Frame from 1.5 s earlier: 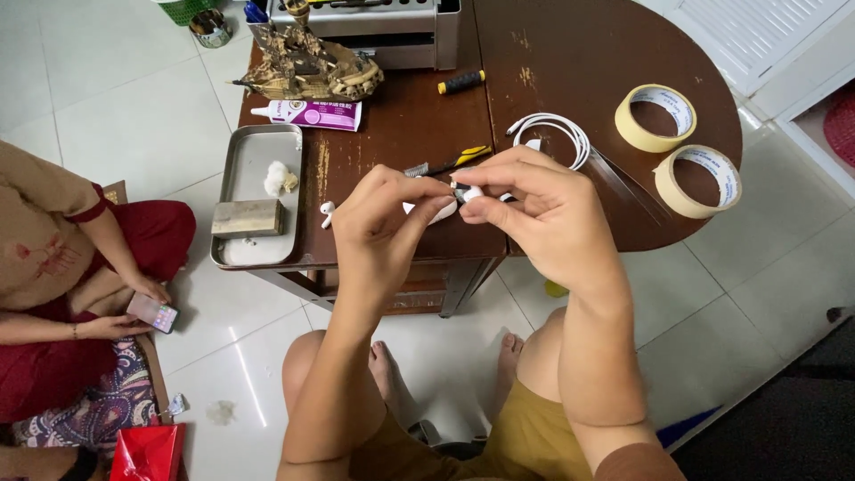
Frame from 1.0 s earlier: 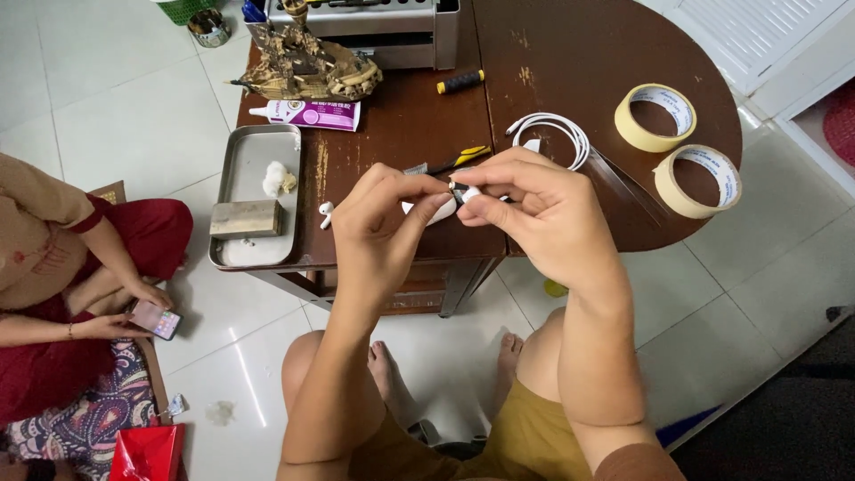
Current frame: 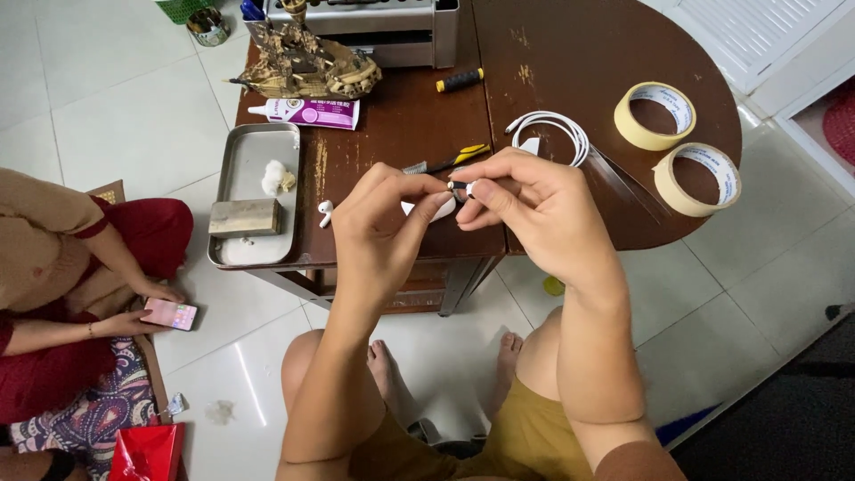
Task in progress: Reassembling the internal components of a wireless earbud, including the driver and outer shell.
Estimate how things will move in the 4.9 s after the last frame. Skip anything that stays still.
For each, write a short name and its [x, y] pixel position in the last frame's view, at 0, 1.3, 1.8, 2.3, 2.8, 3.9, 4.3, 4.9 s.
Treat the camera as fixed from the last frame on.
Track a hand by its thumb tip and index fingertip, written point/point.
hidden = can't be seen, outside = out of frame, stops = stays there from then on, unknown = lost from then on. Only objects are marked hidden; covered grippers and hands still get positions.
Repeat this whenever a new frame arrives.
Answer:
white earbud with black-wrapped stem: [464, 191] [463, 188] [459, 189] [455, 202] [456, 213] stops
left hand: [443, 199]/[442, 192] [442, 200]/[442, 192] [441, 201]/[438, 197] [446, 210]/[437, 199] [445, 212]/[440, 198] [446, 214]/[439, 199] [447, 221]/[439, 203] [445, 221]/[436, 203]
right hand: [476, 192]/[461, 180] [467, 204]/[458, 178] [471, 197]/[458, 185] [471, 197]/[452, 192] [469, 201]/[453, 201] [456, 219]/[444, 203] stops

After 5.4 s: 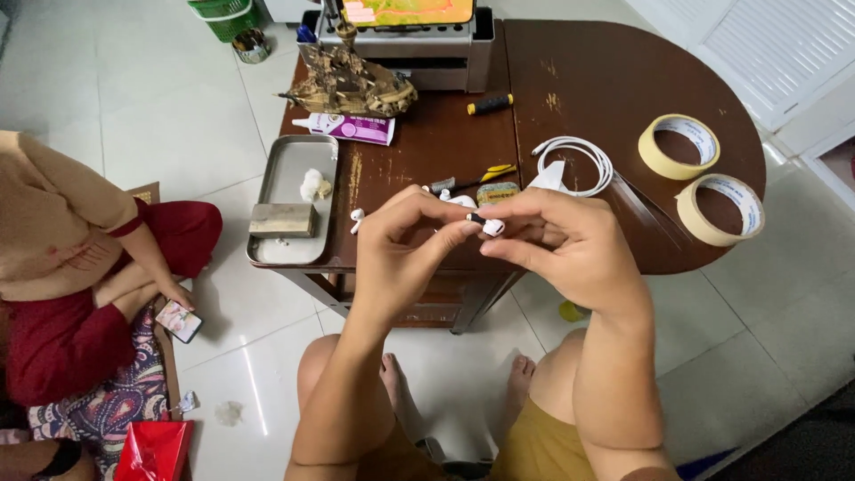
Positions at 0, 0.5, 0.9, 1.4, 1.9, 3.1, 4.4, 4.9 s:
right hand: [491, 241]/[485, 211] [495, 235]/[490, 210] [493, 232]/[489, 212] [502, 223]/[493, 213] [504, 210]/[490, 216] [490, 230]/[484, 201] [487, 242]/[481, 229] [506, 228]/[490, 228]

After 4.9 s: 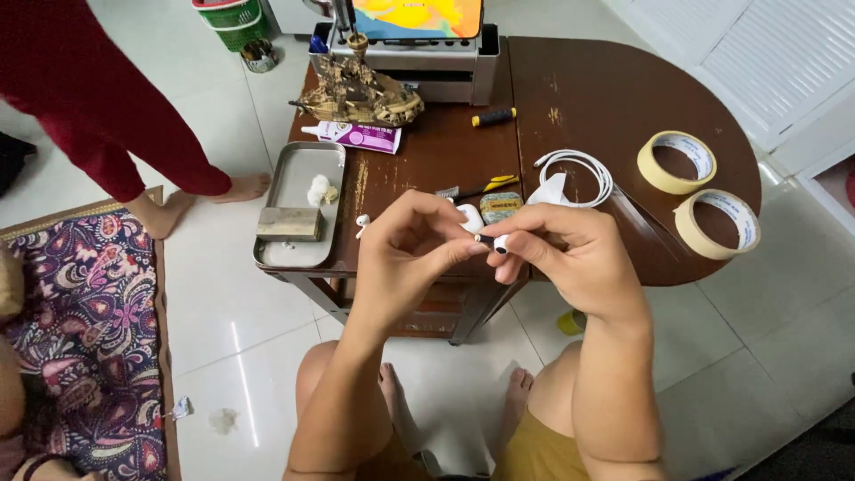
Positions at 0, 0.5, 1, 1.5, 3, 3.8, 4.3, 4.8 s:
white earbud with black-wrapped stem: [493, 242] [490, 218] [485, 220] [480, 216] [486, 240] [487, 239] [487, 244] [488, 246]
left hand: [484, 248]/[472, 215] [481, 232]/[475, 218] [482, 231]/[476, 218] [477, 227]/[469, 213] [479, 240]/[471, 226] [479, 250]/[470, 232] stops
right hand: [509, 235]/[493, 234] [498, 226]/[491, 195] [496, 209]/[484, 209] [490, 222]/[482, 200] [492, 240]/[479, 220] [495, 245]/[481, 226] [494, 251]/[484, 233] [499, 247]/[491, 237]

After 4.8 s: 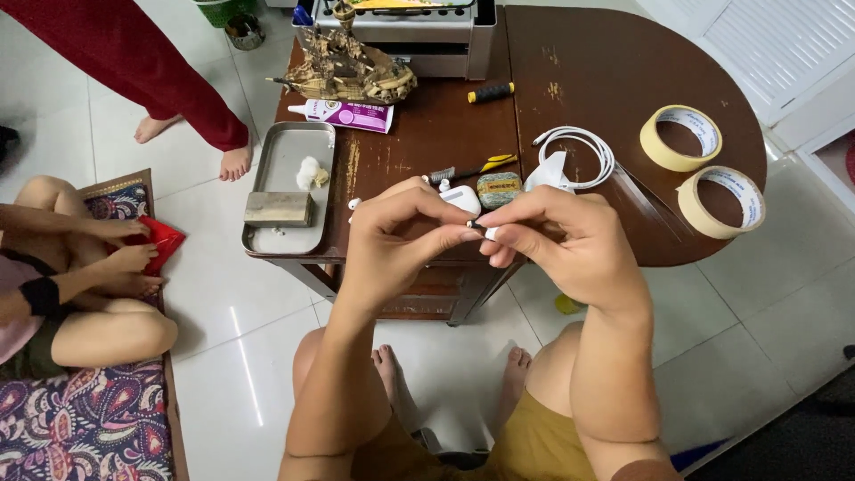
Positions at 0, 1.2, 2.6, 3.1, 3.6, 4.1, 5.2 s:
left hand: [478, 235]/[469, 220] [484, 237]/[476, 222] [484, 251]/[472, 236] stops
right hand: [496, 232]/[488, 221] [498, 211]/[490, 225] [490, 242]/[487, 231] [492, 245]/[486, 241] [492, 245]/[484, 243] [492, 244]/[484, 239] [496, 237]/[490, 222]

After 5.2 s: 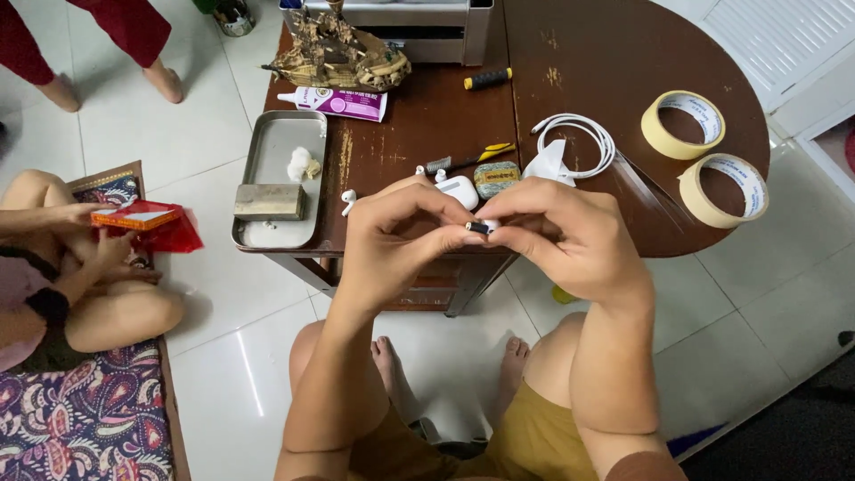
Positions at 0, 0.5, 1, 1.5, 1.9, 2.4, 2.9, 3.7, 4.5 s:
left hand: [482, 240]/[470, 223] [481, 234]/[471, 217] [478, 228]/[472, 210] [479, 225]/[473, 206] [477, 224]/[475, 207] [475, 216]/[470, 200] [476, 218]/[471, 203] [479, 229]/[473, 213] [482, 230]/[474, 217]
right hand: [494, 228]/[488, 214] [500, 224]/[495, 208] [504, 219]/[497, 199] [501, 214]/[494, 196] [501, 218]/[494, 193] [496, 220]/[496, 202] [500, 223]/[495, 196] [484, 237]/[485, 218] [487, 234]/[487, 225]

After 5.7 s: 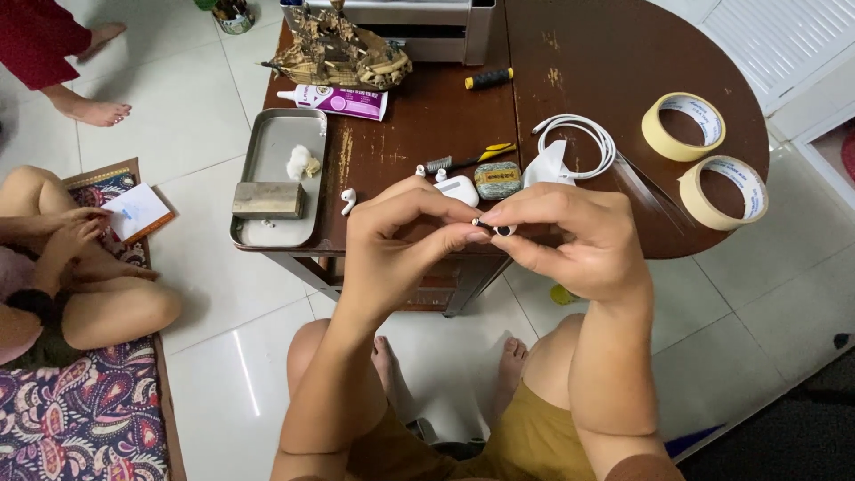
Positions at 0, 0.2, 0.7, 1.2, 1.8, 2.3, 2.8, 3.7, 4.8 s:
white earbud with black-wrapped stem: [497, 228] [496, 228] [495, 229] [494, 225] [493, 224] [489, 216] stops
right hand: [493, 233]/[494, 221] [492, 236]/[492, 220] [490, 232]/[487, 220] [497, 228]/[492, 207] [503, 217]/[487, 204] [495, 223]/[490, 211] [491, 219]/[489, 208] [487, 221]/[487, 210] [498, 216]/[493, 214]

